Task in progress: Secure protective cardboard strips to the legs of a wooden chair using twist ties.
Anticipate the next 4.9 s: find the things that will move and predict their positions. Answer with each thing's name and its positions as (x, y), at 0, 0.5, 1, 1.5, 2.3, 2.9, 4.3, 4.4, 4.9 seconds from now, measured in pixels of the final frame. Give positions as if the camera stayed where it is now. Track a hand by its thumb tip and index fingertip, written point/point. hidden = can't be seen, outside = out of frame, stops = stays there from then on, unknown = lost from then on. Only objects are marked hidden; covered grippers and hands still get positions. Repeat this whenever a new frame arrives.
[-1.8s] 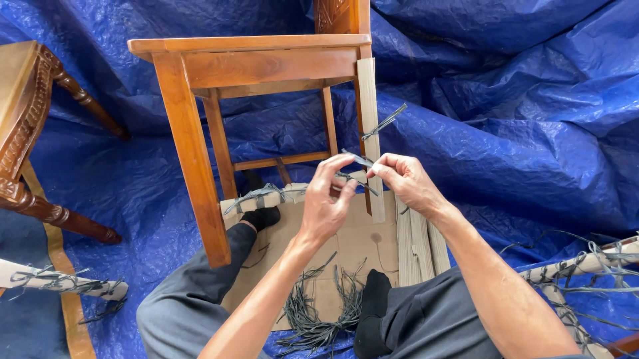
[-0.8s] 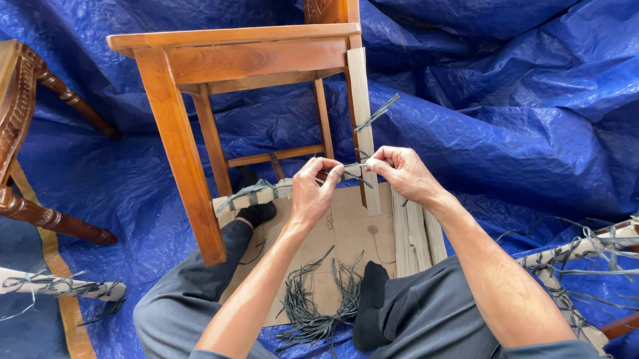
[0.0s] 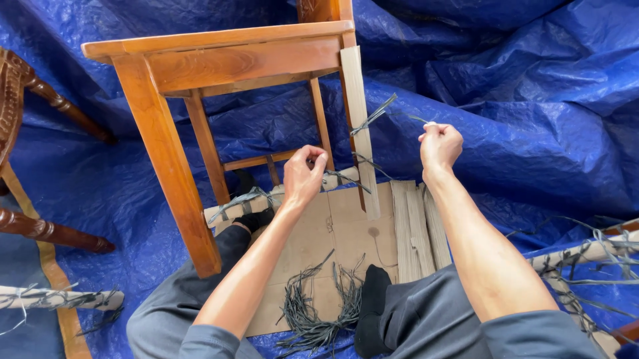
grey-green twist tie: (384, 112) (375, 138) (370, 143) (368, 158) (338, 159) (333, 150) (336, 153) stops
left hand: (324, 153)/(323, 154) (347, 142)/(346, 133) (347, 152)/(348, 137) (365, 174)/(365, 146) (328, 149)/(329, 147) (320, 138)/(321, 135) (326, 143)/(330, 144) (329, 145)/(333, 146) (333, 149)/(334, 154)
right hand: (431, 123)/(426, 126) (382, 141)/(377, 137) (379, 145)/(371, 142) (384, 162)/(375, 160) (347, 166)/(343, 173) (345, 152)/(355, 158) (342, 156)/(342, 173) stops

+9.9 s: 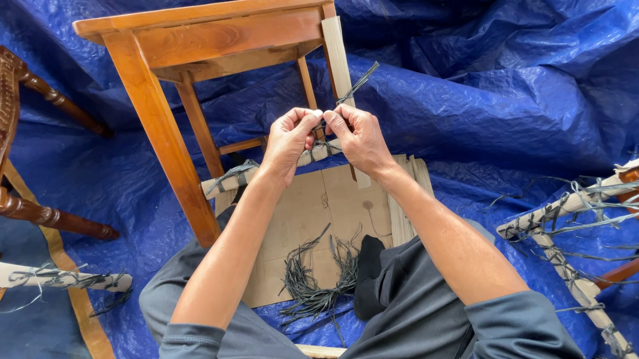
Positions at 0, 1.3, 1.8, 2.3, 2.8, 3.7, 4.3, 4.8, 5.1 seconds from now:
grey-green twist tie: (323, 122) (316, 120) (314, 117) (322, 125) (340, 140) (342, 140) (343, 141) (330, 144) (317, 137)
left hand: (318, 112)/(319, 116) (306, 110)/(304, 123) (295, 105)/(295, 118) (307, 123)/(307, 127) (325, 143)/(321, 144) (327, 135)/(317, 153) (328, 136)/(317, 153) (316, 132)/(307, 150) (301, 124)/(294, 137)
right hand: (326, 113)/(331, 131) (326, 117)/(333, 135) (332, 112)/(336, 134) (339, 109)/(342, 132) (355, 131)/(368, 151) (357, 129)/(369, 151) (357, 130)/(369, 151) (345, 136)/(357, 155) (333, 129)/(344, 147)

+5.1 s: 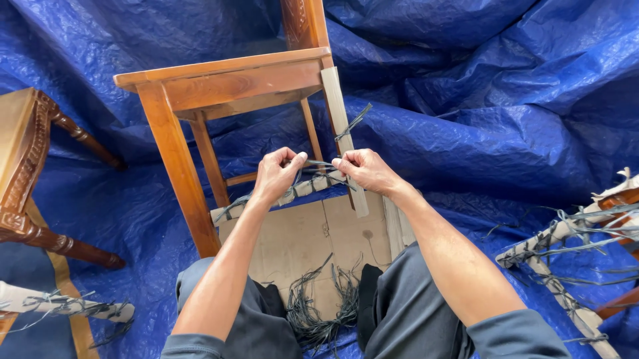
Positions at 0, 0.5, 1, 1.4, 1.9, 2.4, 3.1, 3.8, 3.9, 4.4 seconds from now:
grey-green twist tie: (319, 165) (321, 138) (325, 133) (323, 133) (325, 138) stops
left hand: (304, 154)/(299, 165) (301, 135)/(299, 135) stops
right hand: (334, 158)/(344, 174) (342, 134)/(347, 150) (347, 124)/(351, 140) (346, 125)/(350, 142) (347, 131)/(356, 149) stops

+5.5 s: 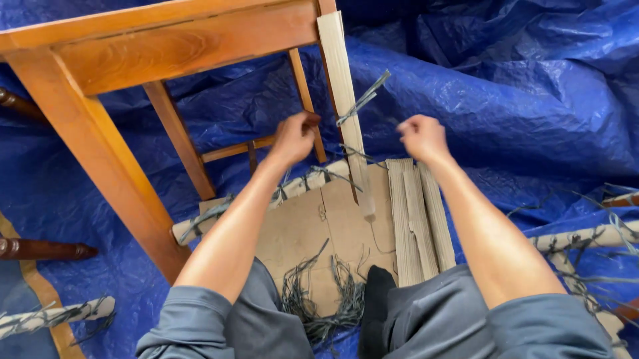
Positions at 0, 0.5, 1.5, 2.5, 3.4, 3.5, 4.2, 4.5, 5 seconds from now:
grey-green twist tie: (363, 125) (354, 126) (336, 132) (335, 137) (355, 126) (354, 128) (352, 123) (356, 114) (355, 115)
left hand: (311, 126)/(316, 119) (331, 128)/(331, 133) (335, 143)/(328, 141) (336, 132)/(334, 135) (338, 123)/(333, 126) (335, 124)/(330, 126) (335, 128)/(328, 131) (347, 126)/(341, 122) (350, 111)/(347, 112)
right hand: (403, 125)/(402, 127) (360, 128)/(358, 126) (351, 131)/(351, 125) (346, 136)/(344, 130) (374, 120)/(375, 127) (374, 119)/(375, 126) (364, 117)/(362, 122) (361, 115)/(360, 119) (352, 121)/(349, 126)

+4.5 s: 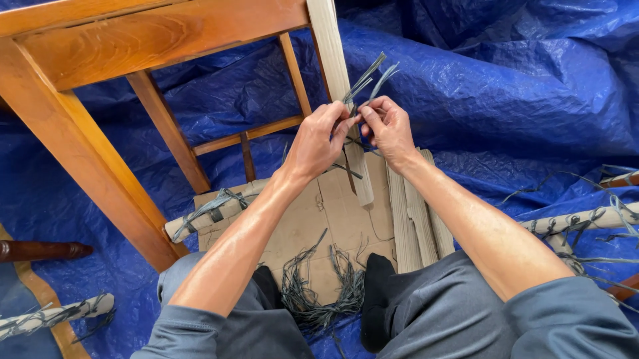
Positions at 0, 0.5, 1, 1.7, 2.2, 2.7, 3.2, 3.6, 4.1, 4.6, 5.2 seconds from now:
grey-green twist tie: (361, 108) (361, 109) (357, 113) (355, 120) (354, 122) (356, 130) stops
bundle of grey-green twist ties: (321, 303) (321, 303) (321, 303) (321, 303) (321, 303) (321, 303) (321, 303) (321, 303) (291, 262) (339, 289) (333, 320)
grey-green twist tie: hidden hidden hidden hidden hidden hidden hidden hidden (302, 245) (346, 241) (424, 152)
left hand: (351, 120)/(344, 116) (354, 102)/(350, 103) (342, 114)/(346, 112) (346, 114)/(350, 106) (338, 115)/(336, 115) (275, 111)/(272, 101) (196, 178)/(194, 169) (179, 187)/(176, 180) (262, 235)/(274, 221) (343, 270)/(338, 265) (335, 234)/(334, 229)
right hand: (365, 106)/(364, 110) (355, 112)/(352, 118) (356, 115)/(350, 115) (358, 115)/(360, 110) (368, 120)/(371, 117) (406, 170)/(413, 170) (323, 249)/(323, 246) (312, 264)/(317, 263) (297, 257)/(303, 256) (341, 242)/(345, 241) (409, 64)/(410, 69)

